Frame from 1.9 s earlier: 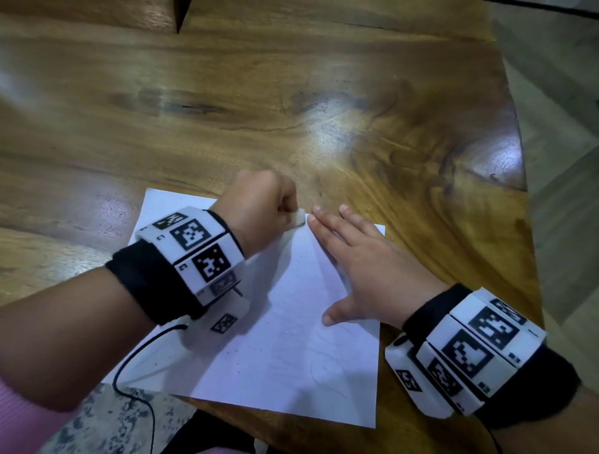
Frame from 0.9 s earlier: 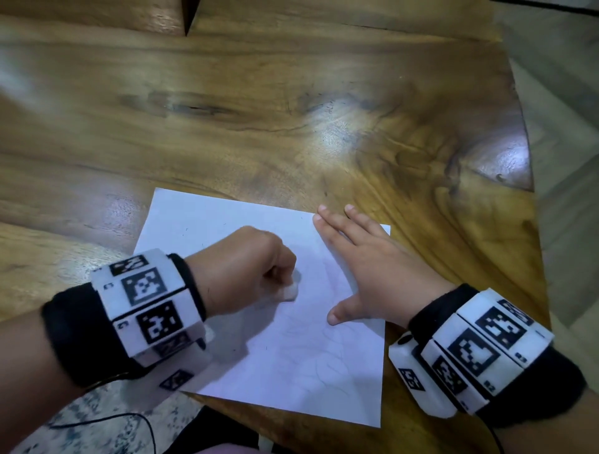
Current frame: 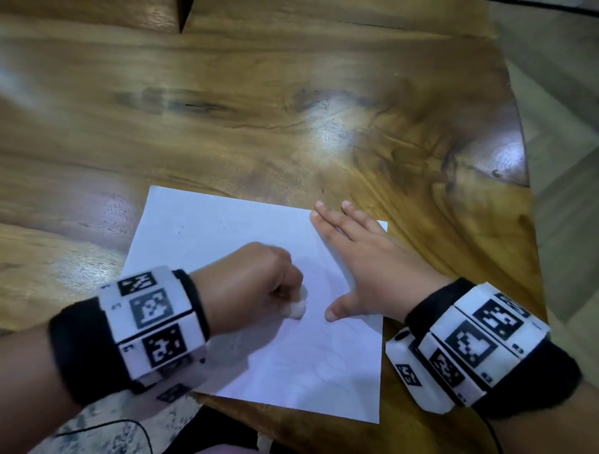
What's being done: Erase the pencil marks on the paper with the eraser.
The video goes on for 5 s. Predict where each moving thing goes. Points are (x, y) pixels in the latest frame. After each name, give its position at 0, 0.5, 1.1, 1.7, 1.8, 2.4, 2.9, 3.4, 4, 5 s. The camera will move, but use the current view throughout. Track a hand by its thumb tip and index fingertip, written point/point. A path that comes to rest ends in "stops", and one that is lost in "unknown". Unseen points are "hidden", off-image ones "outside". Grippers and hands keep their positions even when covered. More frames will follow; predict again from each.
small white eraser: (295, 308) (296, 270) (285, 316) (282, 308) (297, 279) (273, 382) (282, 349) (305, 332) (286, 386) (317, 223)
left hand: (305, 307)/(286, 308) (305, 276)/(286, 280) (286, 316)/(272, 321) (288, 311)/(268, 314) (303, 279)/(287, 280) (274, 377)/(272, 386) (288, 346)/(275, 353) (310, 329)/(291, 335) (296, 375)/(296, 379) (318, 215)/(321, 208)
right hand: (320, 318)/(309, 207) (321, 318)/(309, 208) (321, 317)/(308, 206) (321, 317)/(307, 208) (321, 317)/(308, 207) (320, 316)/(308, 207) (321, 315)/(309, 207) (321, 317)/(309, 207) (321, 316)/(309, 207) (342, 310)/(346, 209)

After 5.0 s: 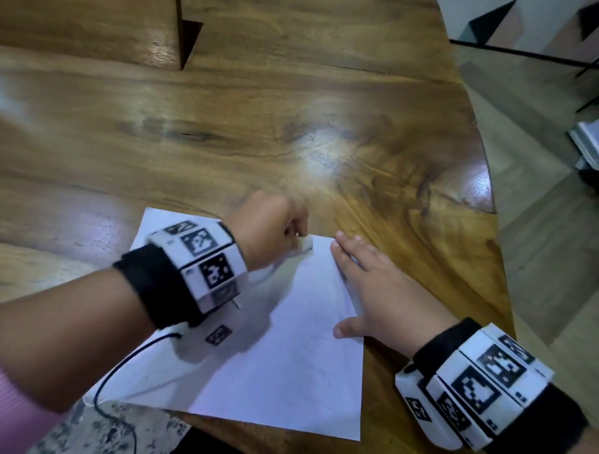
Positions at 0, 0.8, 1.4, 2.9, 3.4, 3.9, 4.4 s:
small white eraser: (302, 244) (304, 245) (303, 252) (309, 278) (303, 243) (302, 257) (315, 282)
left hand: (303, 237)/(306, 231) (313, 240)/(303, 238) (309, 250)/(303, 246) (315, 273)/(308, 274) (312, 239)/(303, 236) (310, 251)/(295, 257) (321, 280)/(308, 283)
right hand: (326, 329)/(330, 232) (311, 325)/(330, 229) stops

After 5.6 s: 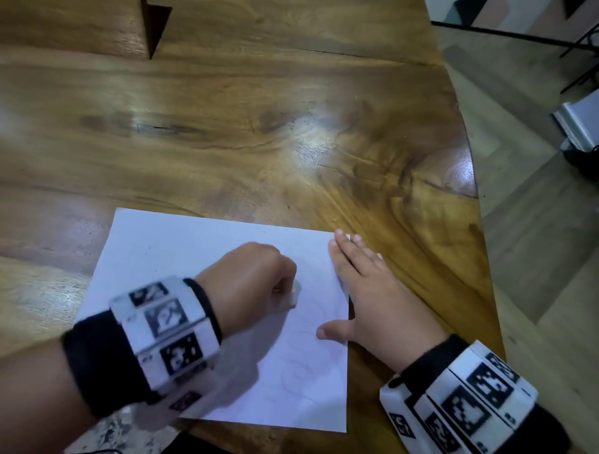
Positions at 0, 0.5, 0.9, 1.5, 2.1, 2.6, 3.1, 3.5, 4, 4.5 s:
small white eraser: (289, 299) (301, 267) (297, 243) (314, 272) (326, 278) (314, 244) (329, 252) (331, 266) (311, 310) (299, 315)
left hand: (291, 293)/(286, 296) (313, 263)/(302, 256) (307, 244)/(297, 238) (322, 264)/(314, 264) (335, 273)/(316, 276) (321, 233)/(313, 231) (331, 239)/(327, 241) (337, 250)/(327, 257) (316, 306)/(297, 314) (291, 317)/(280, 322)
right hand: (308, 326)/(329, 228) (307, 325)/(330, 227) (305, 326)/(328, 225) (306, 328)/(326, 226) (308, 328)/(325, 227) (318, 336)/(333, 226) stops

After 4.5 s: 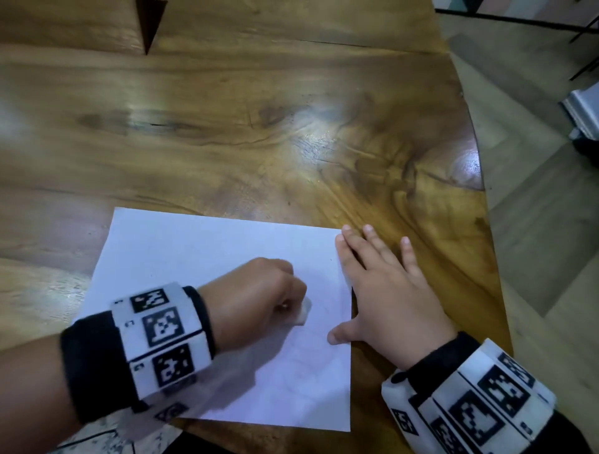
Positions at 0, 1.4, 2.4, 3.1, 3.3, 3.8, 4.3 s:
small white eraser: (300, 314) (313, 291) (331, 284) (315, 343) (327, 278) (315, 298) (302, 325)
left hand: (293, 316)/(281, 322) (317, 290)/(309, 290) (336, 273)/(333, 271) (319, 331)/(312, 337) (330, 268)/(330, 265) (317, 291)/(308, 292) (303, 320)/(288, 325)
right hand: (319, 330)/(338, 222) (323, 347)/(338, 228) (323, 356)/(337, 232) stops

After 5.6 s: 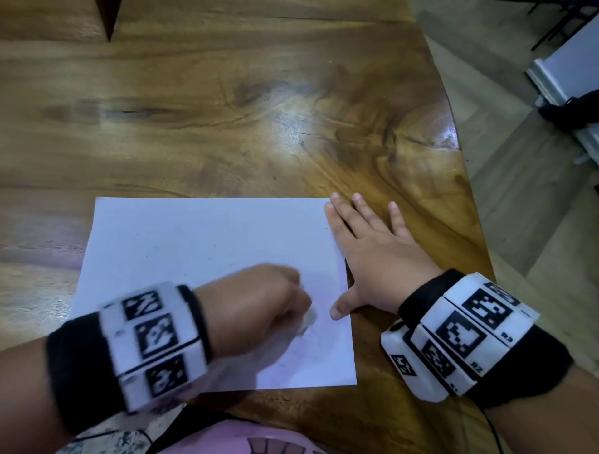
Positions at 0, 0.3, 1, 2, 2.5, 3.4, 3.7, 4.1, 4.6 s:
small white eraser: (303, 323) (287, 339) (301, 341) (314, 302) (311, 312) (326, 315) (309, 336) (298, 359) (290, 366)
left hand: (300, 311)/(292, 322) (287, 328)/(288, 334) (299, 327)/(298, 335) (316, 300)/(309, 302) (313, 313)/(299, 316) (332, 314)/(317, 317) (306, 324)/(299, 326) (306, 345)/(297, 350) (303, 351)/(289, 356)
right hand: (325, 317)/(328, 199) (323, 313)/(326, 201) (323, 338)/(328, 216) (322, 338)/(329, 217) (322, 340)/(329, 219) (323, 339)/(328, 219) (324, 341)/(328, 220) (323, 341)/(329, 219) (327, 341)/(328, 228)

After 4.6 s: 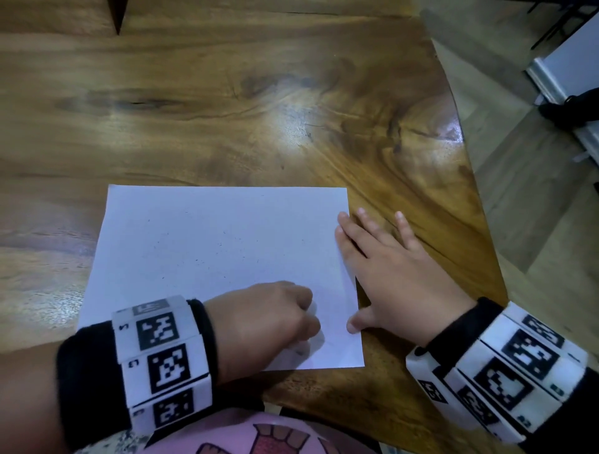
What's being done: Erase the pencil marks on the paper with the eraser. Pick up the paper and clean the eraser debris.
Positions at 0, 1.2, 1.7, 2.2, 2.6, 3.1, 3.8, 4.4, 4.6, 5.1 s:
small white eraser: (301, 347) (333, 344) (321, 295) (313, 296) (310, 323) (334, 303) (281, 266) (268, 140) stops
left hand: (314, 332)/(300, 338) (347, 331)/(334, 337) (335, 291)/(334, 286) (314, 293)/(309, 302) (312, 308)/(311, 314) (332, 297)/(326, 300) (278, 260)/(281, 264) (237, 129)/(254, 115) (182, 193)/(198, 171) (165, 230)/(173, 175)
right hand: (336, 325)/(336, 216) (338, 349)/(338, 223) (337, 349)/(338, 223) (337, 350)/(339, 224) (335, 349)/(338, 223) (336, 348)/(338, 223) (335, 348)/(338, 220) (314, 242)/(331, 183) (311, 246)/(330, 179) (322, 223)/(331, 213)

